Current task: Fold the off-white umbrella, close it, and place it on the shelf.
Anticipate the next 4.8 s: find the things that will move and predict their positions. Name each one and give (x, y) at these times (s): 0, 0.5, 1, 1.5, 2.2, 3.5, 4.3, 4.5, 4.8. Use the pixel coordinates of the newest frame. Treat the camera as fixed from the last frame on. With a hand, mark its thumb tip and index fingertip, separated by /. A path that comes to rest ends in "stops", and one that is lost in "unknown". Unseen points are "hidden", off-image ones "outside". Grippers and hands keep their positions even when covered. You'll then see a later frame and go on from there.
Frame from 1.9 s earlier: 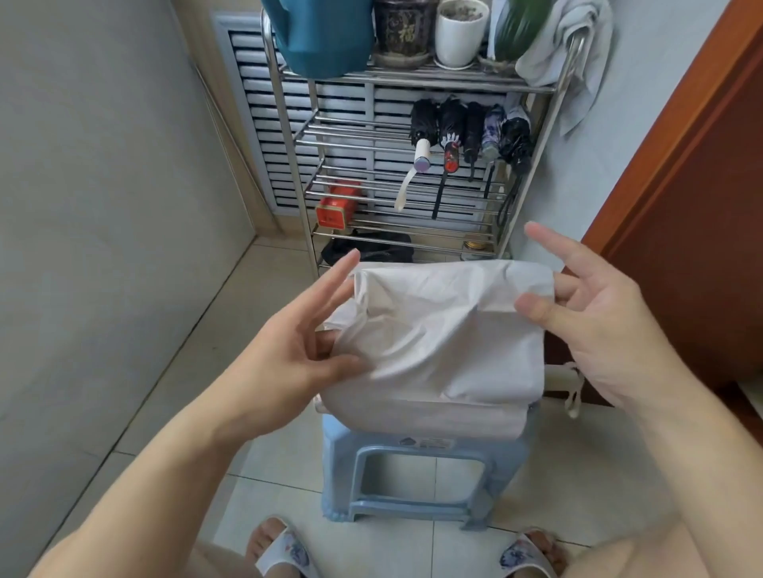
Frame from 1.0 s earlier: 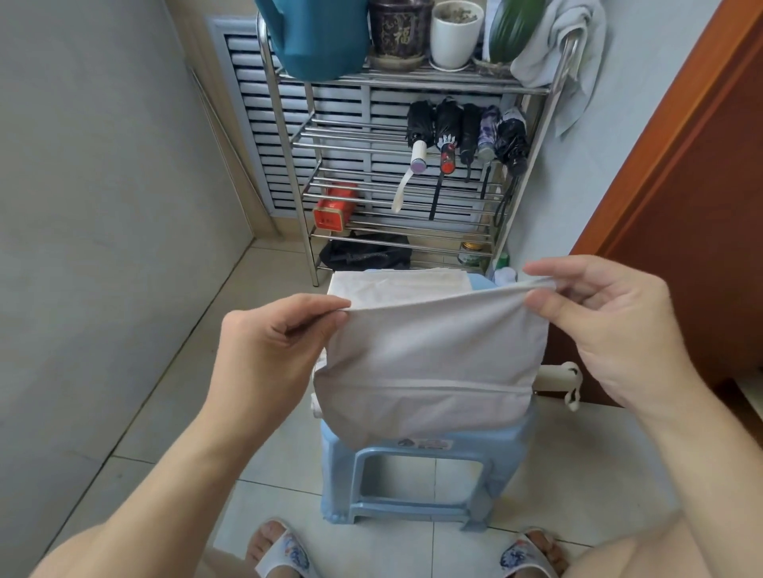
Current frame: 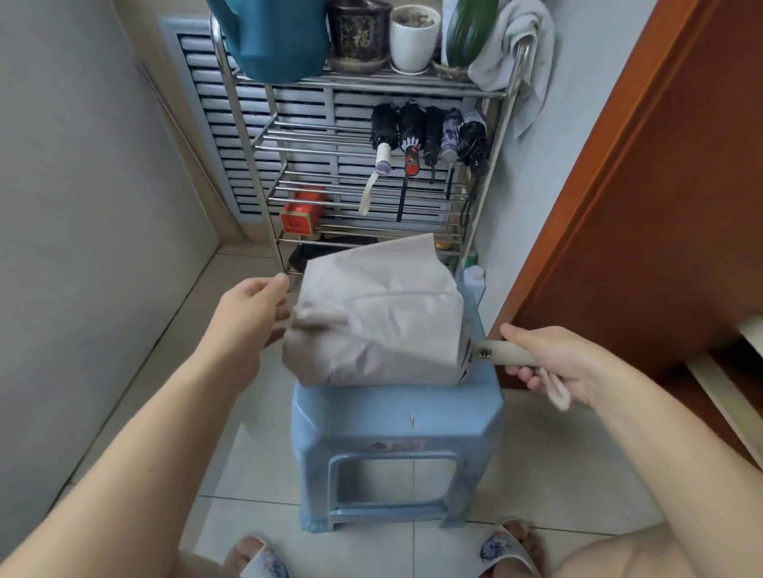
off-white folding umbrella: (384, 334) (393, 368) (390, 371) (390, 369) (390, 374) (393, 365) stops
left hand: (286, 276)/(293, 288) (317, 331)/(305, 325) (332, 309)/(320, 289) (309, 308)/(315, 282) (319, 297)/(311, 257) (275, 242)/(277, 235) (293, 275)/(296, 301) (286, 335)/(280, 385) (294, 351)/(303, 332)
right hand: (497, 329)/(496, 358) (489, 309)/(500, 332) (453, 270)/(449, 266) (475, 268)/(476, 270) (479, 264)/(469, 312) (485, 249)/(485, 227) (445, 270)/(447, 271) (477, 262)/(472, 273) (406, 425)/(425, 374)

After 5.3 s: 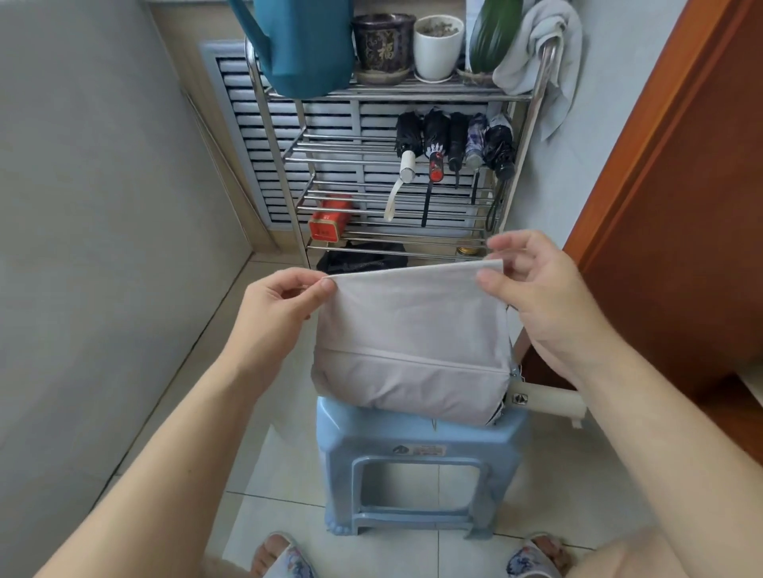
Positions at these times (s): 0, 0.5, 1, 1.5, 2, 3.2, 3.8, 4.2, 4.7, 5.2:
off-white folding umbrella: (417, 360) (415, 354) (418, 341) (420, 350) (420, 353) (419, 371) stops
left hand: (332, 282)/(334, 285) (353, 286)/(354, 288) (323, 292)/(334, 305) (335, 342)/(330, 342) (342, 306)/(347, 299) (325, 358)/(341, 365) (375, 337)/(379, 282) (359, 279)/(365, 275) (344, 284)/(347, 282) (364, 291)/(353, 264)
right hand: (471, 276)/(482, 249) (536, 300)/(531, 330) (553, 356)/(543, 373) (534, 307)/(525, 312) (522, 244)/(502, 255) (463, 278)/(467, 290) (483, 274)/(481, 238) (504, 274)/(490, 252) (504, 266)/(494, 252) (500, 270)/(490, 263)

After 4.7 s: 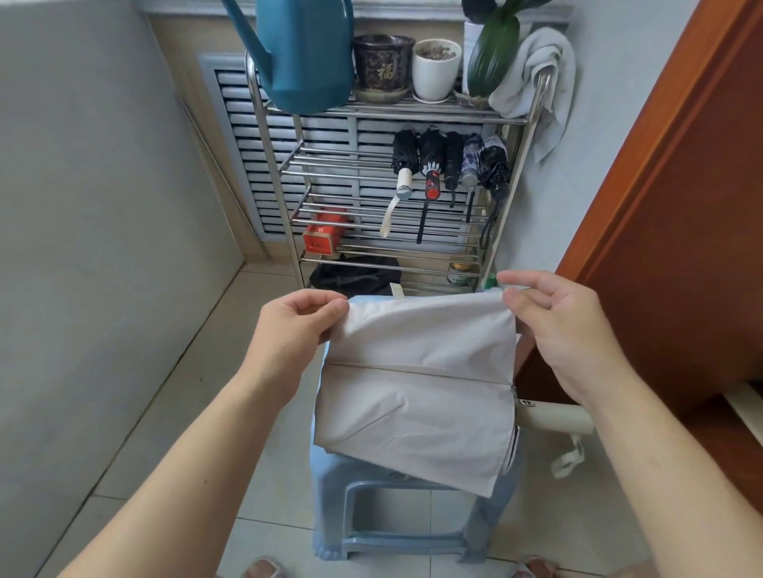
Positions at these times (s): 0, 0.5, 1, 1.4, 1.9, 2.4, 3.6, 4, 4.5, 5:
off-white folding umbrella: (420, 396) (419, 396) (420, 395) (418, 390) (418, 388) (413, 386) (408, 348) (400, 352) (393, 367) (393, 354)
left hand: (342, 304)/(345, 302) (362, 312)/(352, 284) (340, 302)/(350, 309) (339, 286)/(346, 292) (325, 280)/(329, 278) (334, 316)/(335, 311) (376, 425)/(382, 365) (348, 408)/(323, 413) (305, 402)/(294, 397) (323, 389)/(326, 360)
right hand: (503, 290)/(494, 276) (499, 293)/(489, 286) (504, 287)/(495, 274) (476, 298)/(473, 300) (480, 284)/(477, 291) (520, 383)/(516, 375) (422, 393)/(421, 409) (510, 324)/(498, 326) (469, 388)/(464, 392) (437, 404)/(438, 405)

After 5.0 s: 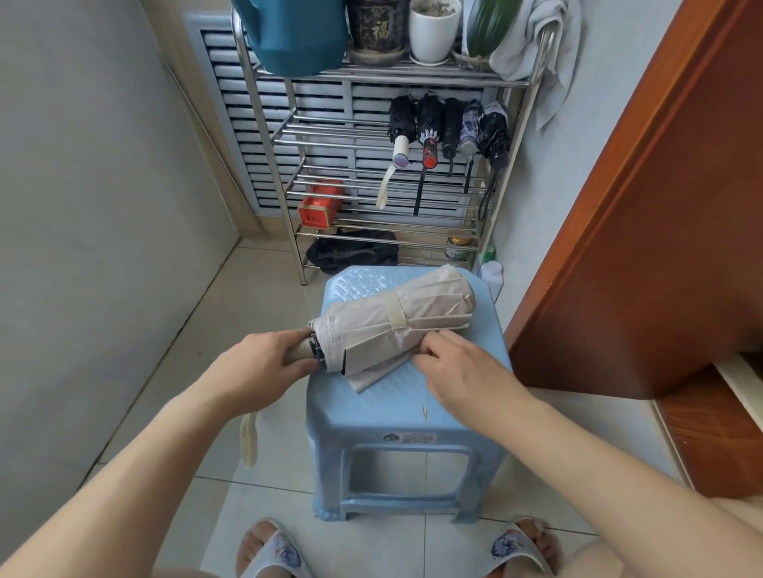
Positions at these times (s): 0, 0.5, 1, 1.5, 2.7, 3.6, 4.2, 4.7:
off-white folding umbrella: (387, 322) (408, 320) (389, 339) (400, 347) (394, 342) (395, 367) (397, 350) (428, 363)
left hand: (318, 356)/(320, 328) (331, 356)/(330, 336) (296, 354)/(290, 329) (317, 365)/(296, 358) (318, 366)/(313, 337) (374, 393)/(379, 351) (342, 357)/(349, 330) (365, 412)/(345, 374)
right hand: (431, 370)/(432, 371) (397, 408)/(416, 397) (410, 427)/(417, 418) (433, 379)/(428, 392) (410, 324)/(421, 325) (467, 357)/(448, 341) (500, 366)/(483, 352) (514, 393)/(519, 357)

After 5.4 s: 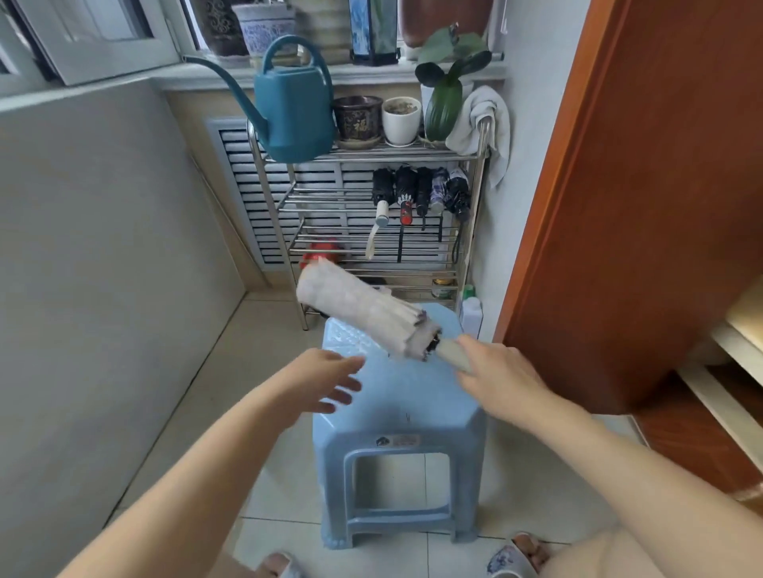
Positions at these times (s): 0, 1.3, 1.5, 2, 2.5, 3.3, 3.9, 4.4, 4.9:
off-white folding umbrella: (376, 315) (395, 396) (397, 397) (392, 399) (394, 397) (407, 397) (392, 275) (354, 202) (354, 192)
left hand: (362, 354)/(360, 373) (376, 394)/(387, 377) (374, 398)/(373, 388) (373, 397)/(370, 394) (371, 403)/(371, 400) (412, 421)/(409, 370) (322, 292)/(307, 260) (348, 296)/(351, 315) (346, 297)/(344, 316)
right hand: (464, 372)/(465, 361) (385, 370)/(386, 373) (383, 370)/(383, 374) (391, 401)/(387, 383) (400, 402)/(405, 392) (508, 408)/(515, 405) (450, 339)/(463, 339) (354, 232)/(358, 237) (349, 205)/(351, 214)

